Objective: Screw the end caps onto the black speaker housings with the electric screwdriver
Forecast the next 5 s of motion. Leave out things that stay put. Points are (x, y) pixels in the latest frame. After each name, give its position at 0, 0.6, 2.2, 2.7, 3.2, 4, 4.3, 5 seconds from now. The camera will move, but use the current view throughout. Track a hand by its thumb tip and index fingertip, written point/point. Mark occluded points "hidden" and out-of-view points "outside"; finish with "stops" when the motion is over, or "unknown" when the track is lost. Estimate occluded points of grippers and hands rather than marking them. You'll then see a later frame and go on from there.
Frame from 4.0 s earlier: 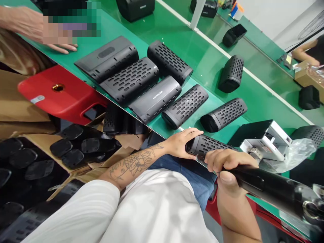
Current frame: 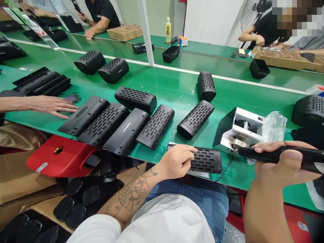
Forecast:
black electric screwdriver: (294, 157) (290, 140) hidden hidden (287, 212) (272, 192) (272, 194) (293, 154)
left hand: (188, 158)/(193, 161) (191, 156)/(195, 159) (206, 176)/(207, 178) (206, 180)/(208, 179) (198, 165)/(206, 154) (193, 160)/(196, 153) (193, 160)/(196, 153) (189, 152)/(189, 146)
right hand: (286, 150)/(286, 145) (272, 130)/(270, 135) unknown

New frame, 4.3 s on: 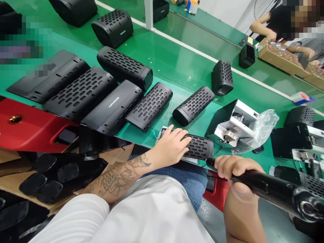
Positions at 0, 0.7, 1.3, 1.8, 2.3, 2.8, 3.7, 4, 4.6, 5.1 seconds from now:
black electric screwdriver: (266, 185) (284, 150) (285, 173) (243, 174) (231, 175) (290, 142) (207, 174) (186, 162) (187, 163) (248, 168)
black perforated speaker housing: (188, 145) (189, 145) (189, 145) (188, 145) (188, 146) (188, 146) (179, 145) (176, 144) (176, 144) (183, 149)
left hand: (186, 147)/(189, 140) (183, 139)/(183, 133) (183, 138)/(184, 133) (184, 139)/(184, 134) (184, 139)/(184, 134) (183, 138)/(184, 133) (171, 156)/(172, 130) (171, 156)/(174, 131) (172, 157)/(175, 131) (166, 160)/(164, 128)
right hand: (240, 186)/(238, 175) (273, 139)/(269, 142) (308, 181)/(291, 169) (215, 170)/(216, 161) (199, 180)/(201, 169) (287, 130)/(283, 133) (182, 195)/(180, 168) (159, 168)/(164, 158) (158, 174)/(161, 163) unknown

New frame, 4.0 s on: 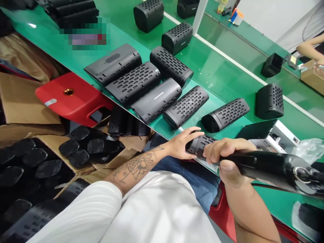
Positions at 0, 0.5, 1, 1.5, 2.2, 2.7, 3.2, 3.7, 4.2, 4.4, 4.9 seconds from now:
black electric screwdriver: (256, 165) (247, 166) (305, 190) outside (297, 190) (313, 187) outside outside outside outside outside
black perforated speaker housing: (207, 146) (207, 146) (216, 152) (250, 64) (252, 78) stops
black perforated speaker housing: (269, 101) (269, 101) (269, 101) (269, 101) (269, 101) outside hidden (233, 126) (214, 153) stops
left hand: (194, 157)/(205, 133) (195, 158)/(205, 133) (197, 158)/(198, 128) (244, 71)/(232, 56) (274, 102)/(267, 87) (320, 115)/(303, 104) outside (222, 116)/(223, 106) (198, 144)/(201, 136) (201, 135)/(202, 135) (202, 136)/(202, 136)
right hand: (219, 164)/(222, 156) (208, 169)/(212, 160) unknown

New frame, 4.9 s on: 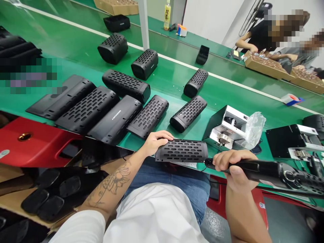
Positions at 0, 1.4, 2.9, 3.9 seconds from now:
black electric screwdriver: (253, 169) (280, 153) (223, 169) (267, 141)
left hand: (169, 141)/(171, 141) (163, 134)/(167, 136) (164, 146)/(169, 138) (166, 143)/(171, 137)
right hand: (232, 167)/(231, 163) (271, 145)/(279, 144) (197, 170)/(203, 166) (257, 129)/(260, 134)

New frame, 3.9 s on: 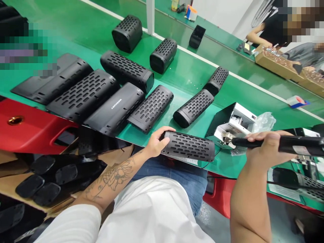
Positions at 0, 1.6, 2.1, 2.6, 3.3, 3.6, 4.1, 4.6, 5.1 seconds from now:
black electric screwdriver: (281, 144) hidden hidden (212, 186) (191, 172) (188, 172) (279, 137) (305, 182) (270, 168)
black perforated speaker housing: (188, 146) (183, 148) (183, 148) (185, 149) (182, 147) (178, 145) (185, 160) (185, 141) (185, 141)
left hand: (170, 138)/(174, 131) (180, 163)/(183, 161) (177, 165)/(181, 162) (166, 158)/(176, 137) (169, 157)/(177, 136) (169, 158)/(173, 138) (180, 182)/(193, 183) (190, 154)/(201, 136) (191, 154)/(202, 135)

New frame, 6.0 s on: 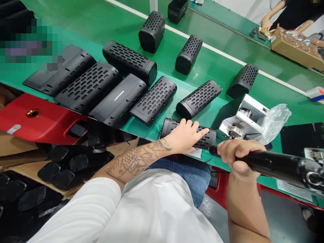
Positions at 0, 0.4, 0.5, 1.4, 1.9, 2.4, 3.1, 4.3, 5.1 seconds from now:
black electric screwdriver: (271, 164) (315, 148) (312, 139) (251, 168) (235, 167) (312, 148) (298, 189) (192, 152) hidden
black perforated speaker housing: (188, 134) (188, 137) (188, 138) (191, 139) (191, 139) (190, 139) (191, 140) (181, 138) (241, 51)
left hand: (193, 146)/(206, 129) (194, 149)/(206, 131) (196, 151)/(206, 132) (186, 151)/(197, 130) (185, 151)/(197, 130) (186, 151)/(196, 129) (172, 149)/(178, 130) (174, 152)/(181, 129) (244, 46)/(222, 56)
right hand: (232, 165)/(237, 159) (303, 137)/(293, 138) (302, 124)/(293, 132) (218, 168)/(221, 158) (198, 170)/(205, 161) (278, 133)/(274, 138) (274, 184)/(277, 172) (158, 166)/(169, 156) unknown

